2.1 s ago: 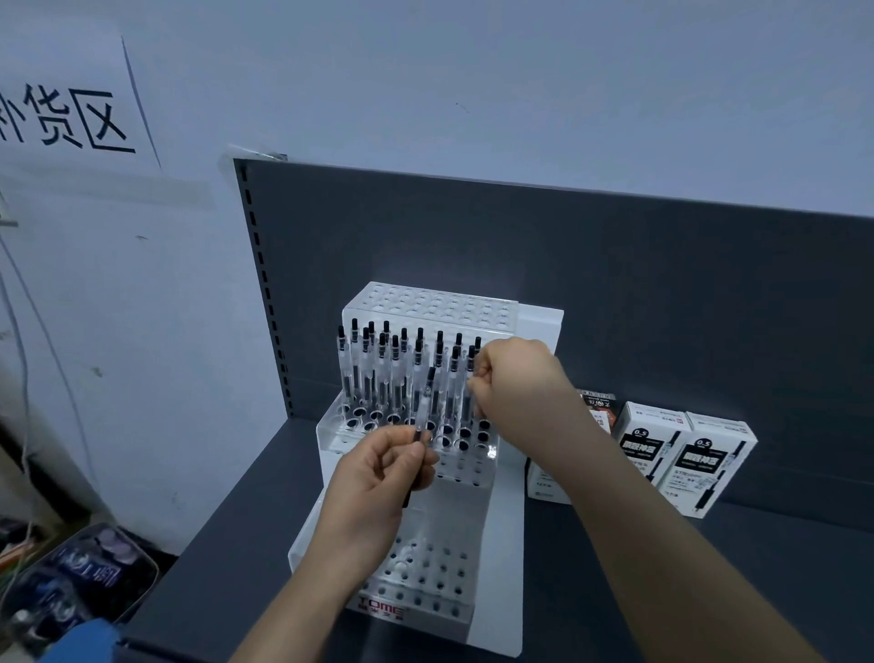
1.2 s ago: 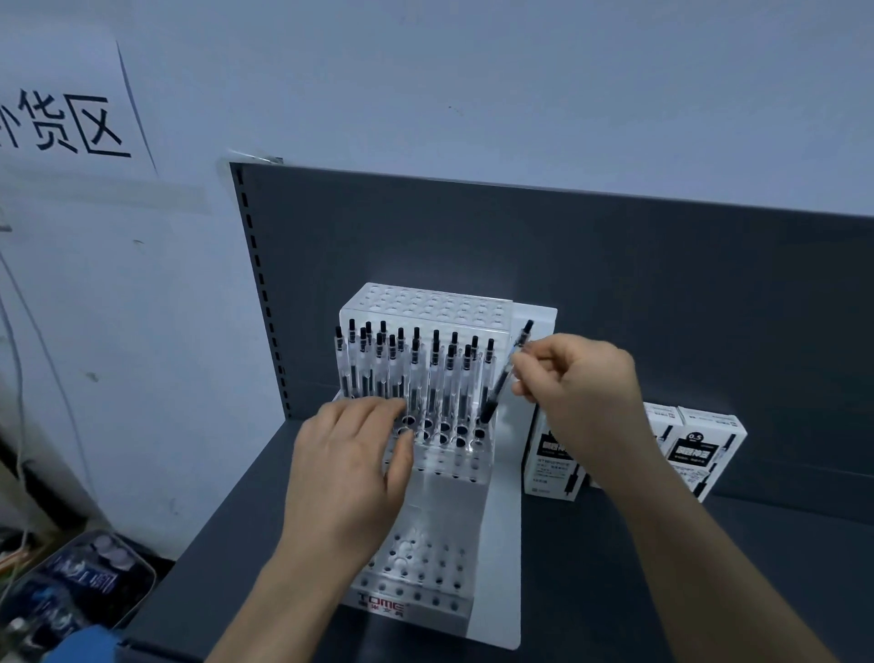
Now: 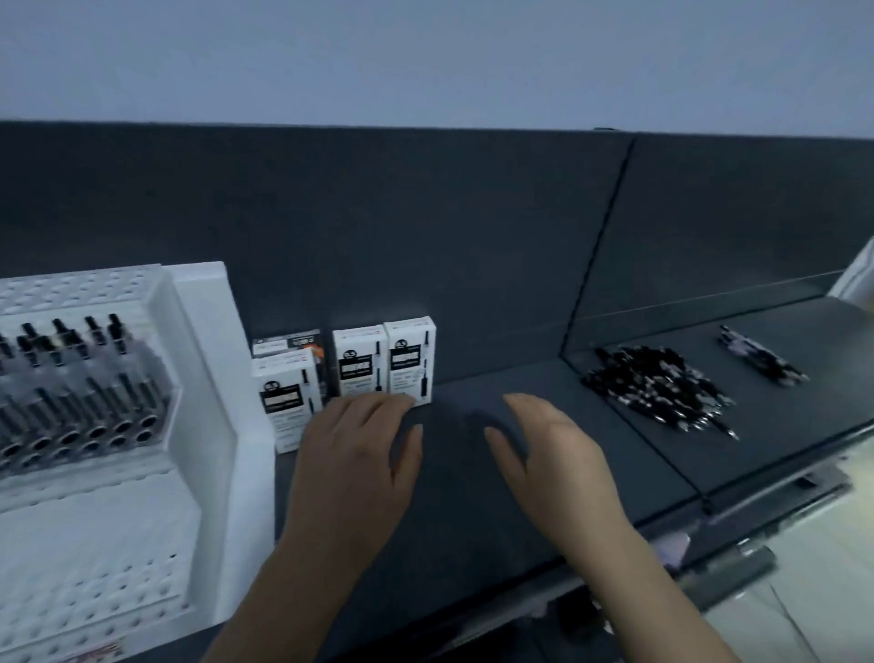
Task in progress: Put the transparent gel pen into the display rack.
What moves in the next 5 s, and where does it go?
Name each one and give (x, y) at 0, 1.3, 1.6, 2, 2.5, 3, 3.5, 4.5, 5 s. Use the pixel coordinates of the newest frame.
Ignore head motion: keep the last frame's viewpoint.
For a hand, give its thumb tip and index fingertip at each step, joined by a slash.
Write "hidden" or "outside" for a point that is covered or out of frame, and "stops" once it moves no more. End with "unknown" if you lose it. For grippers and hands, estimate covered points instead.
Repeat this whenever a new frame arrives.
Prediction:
bunch of transparent gel pens: (758, 358) (758, 358) (758, 358) (766, 356) (759, 358) (751, 358) (748, 339) (748, 345) (741, 345)
bunch of transparent gel pens: (772, 355) (772, 355) (772, 355) (772, 355) (782, 357) (791, 353) (806, 338) (787, 350) (789, 348)
left hand: (410, 425)/(405, 409) (802, 333)/(775, 335) (772, 335)/(751, 326) (774, 345)/(756, 355) (762, 355)/(760, 356) (755, 355)/(758, 357) (760, 341)/(764, 357) (759, 347)/(762, 357) (752, 348)/(754, 359)
right hand: (489, 430)/(504, 398) (851, 346)/(848, 338) (813, 337)/(805, 331) (788, 344)/(776, 342) (775, 348)/(770, 341) (775, 352)/(800, 348) (789, 330)/(811, 334) (771, 352)/(792, 345) (773, 345)/(792, 347)

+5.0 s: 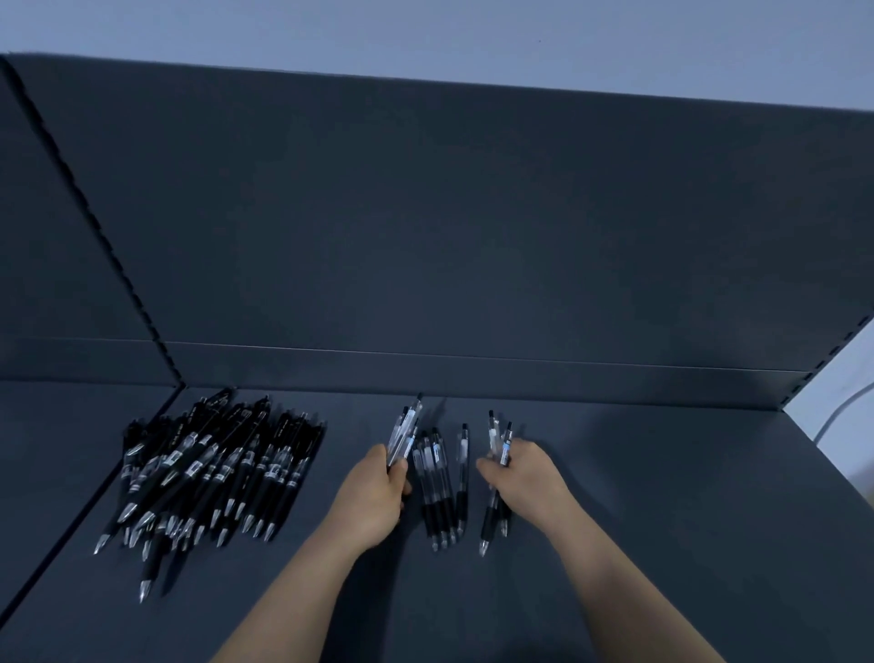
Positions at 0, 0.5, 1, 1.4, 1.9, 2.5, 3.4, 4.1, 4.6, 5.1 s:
bunch of transparent gel pens: (402, 444) (343, 423) outside outside outside outside outside outside outside outside
bunch of transparent gel pens: (497, 476) (460, 429) (56, 440) outside outside outside hidden hidden hidden hidden
left hand: (401, 455)/(402, 474) (349, 441)/(365, 458) outside outside outside outside outside outside outside outside
right hand: (487, 462)/(504, 475) (437, 408)/(464, 430) outside/(28, 469) outside outside outside outside outside outside outside

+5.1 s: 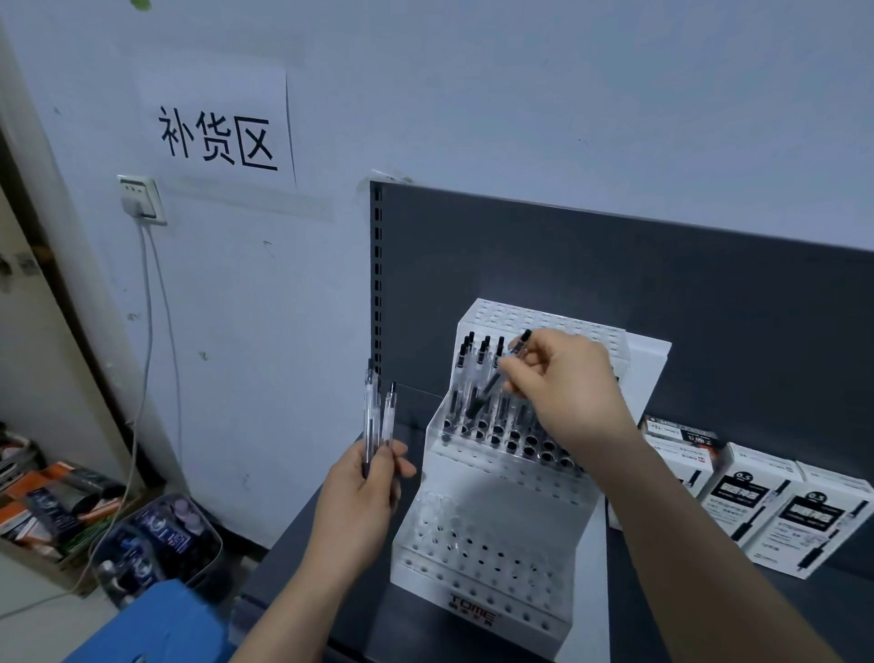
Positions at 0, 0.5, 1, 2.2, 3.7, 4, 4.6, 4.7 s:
bunch of transparent gel pens: (377, 427) (385, 423) (426, 428) (448, 432) hidden hidden hidden hidden
transparent gel pen: (497, 375) (472, 398) hidden hidden hidden hidden hidden hidden
transparent gel pen: hidden hidden hidden hidden (557, 385) (536, 397) (523, 406) (523, 406)
left hand: (385, 446)/(405, 452) (393, 434)/(413, 440) (440, 451)/(458, 458) (450, 460)/(467, 462) (462, 452)/(465, 449) (453, 455)/(449, 441) (485, 466)/(481, 453) (513, 473)/(509, 456)
right hand: (508, 356)/(520, 375) (475, 370)/(488, 401) (478, 401)/(473, 413) (495, 409)/(494, 415) (574, 375)/(573, 375) (546, 378)/(545, 392) (556, 425)/(555, 433) (589, 451)/(594, 439)

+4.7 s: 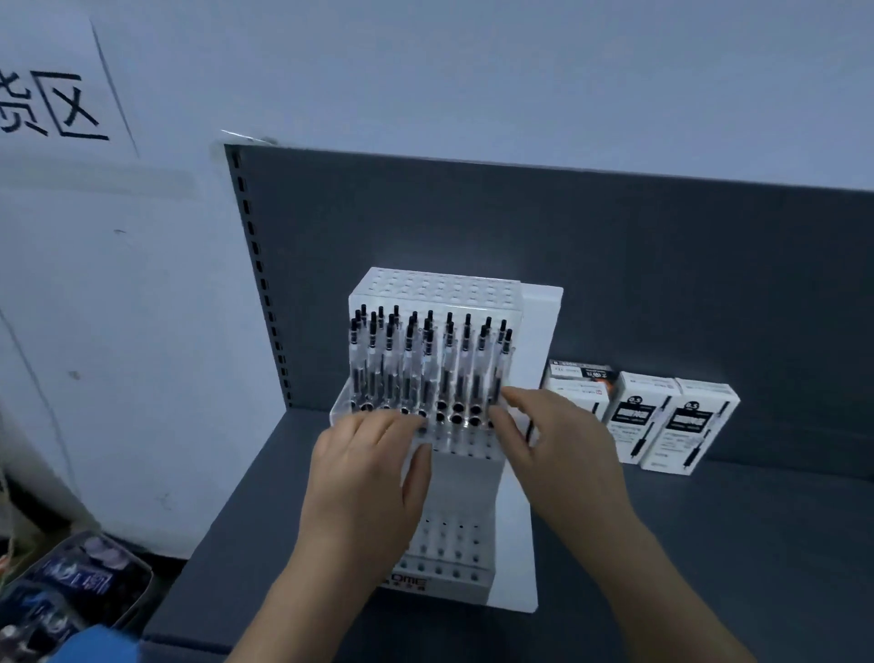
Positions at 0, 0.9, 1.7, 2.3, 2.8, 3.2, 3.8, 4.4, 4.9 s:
small bunch of transparent gel pens: hidden outside outside outside outside outside outside outside (794, 642)
small bunch of transparent gel pens: hidden outside outside outside outside outside outside outside (823, 567)
left hand: (421, 445)/(418, 427) outside outside outside outside outside outside outside (857, 644)/outside
right hand: (494, 408)/(499, 395) outside outside outside outside outside outside outside (833, 575)/(840, 579)

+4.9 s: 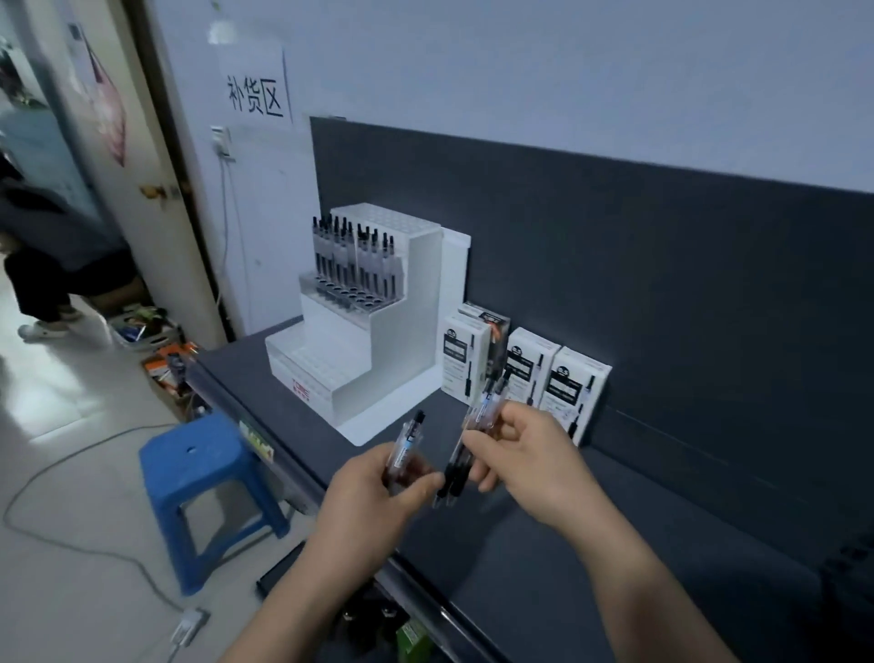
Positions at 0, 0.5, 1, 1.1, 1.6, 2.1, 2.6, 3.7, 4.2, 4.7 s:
small bunch of transparent gel pens: (404, 451) (310, 368) (295, 310) (291, 306) (293, 285) (289, 282) (310, 302) (313, 286) (311, 296) (316, 289)
small bunch of transparent gel pens: (472, 437) (348, 340) hidden hidden hidden hidden hidden hidden hidden hidden
transparent gel pen: hidden hidden (359, 259) (366, 242) (350, 243) (348, 266) (332, 255) hidden hidden hidden
left hand: (440, 471)/(426, 480) (327, 373)/(319, 386) (303, 312)/(307, 324) (297, 306)/(301, 326) (291, 283)/(287, 305) (298, 289)/(294, 290) (317, 305)/(316, 307) (304, 298)/(316, 301) (311, 296)/(323, 296) (305, 293)/(313, 300)
right hand: (466, 438)/(468, 441) (330, 346)/(331, 353) (371, 249)/(367, 244) (379, 230)/(371, 228) (362, 223)/(361, 244) (352, 257)/(361, 285) (350, 269)/(343, 277) (347, 269)/(353, 290) (370, 253)/(374, 256) (369, 254)/(372, 272)

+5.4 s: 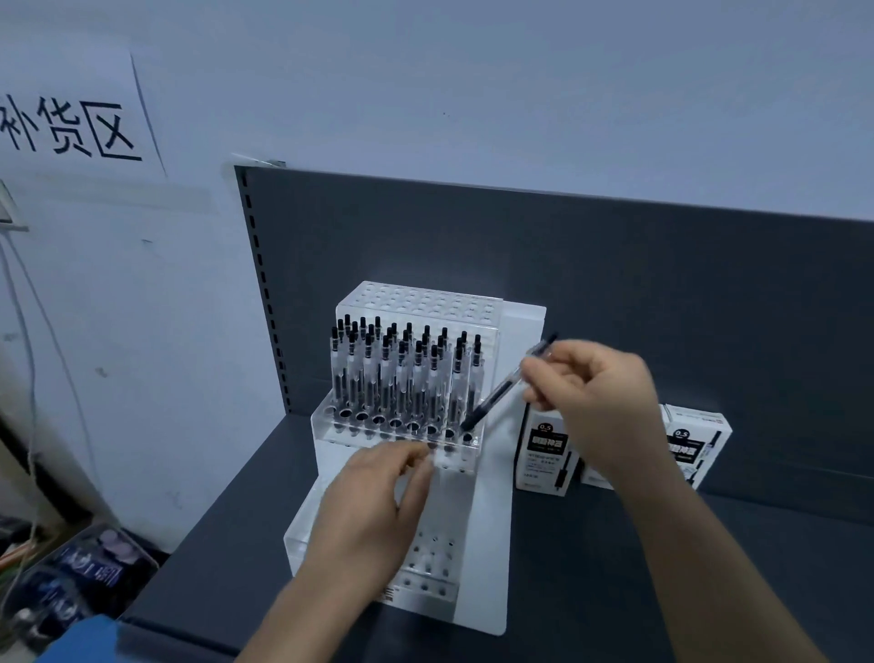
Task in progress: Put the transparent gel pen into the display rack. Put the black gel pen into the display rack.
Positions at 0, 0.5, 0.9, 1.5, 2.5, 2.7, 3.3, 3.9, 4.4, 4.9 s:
transparent gel pen: (509, 381) (475, 389) (475, 387) (473, 395) hidden hidden hidden hidden hidden hidden
left hand: (431, 458)/(438, 458) (397, 457)/(396, 451) (411, 465)/(409, 464) (403, 479)/(398, 474) outside outside outside outside outside outside
right hand: (526, 364)/(528, 381) (478, 368)/(493, 389) (480, 367)/(498, 387) (484, 393)/(496, 407) outside outside outside outside outside outside

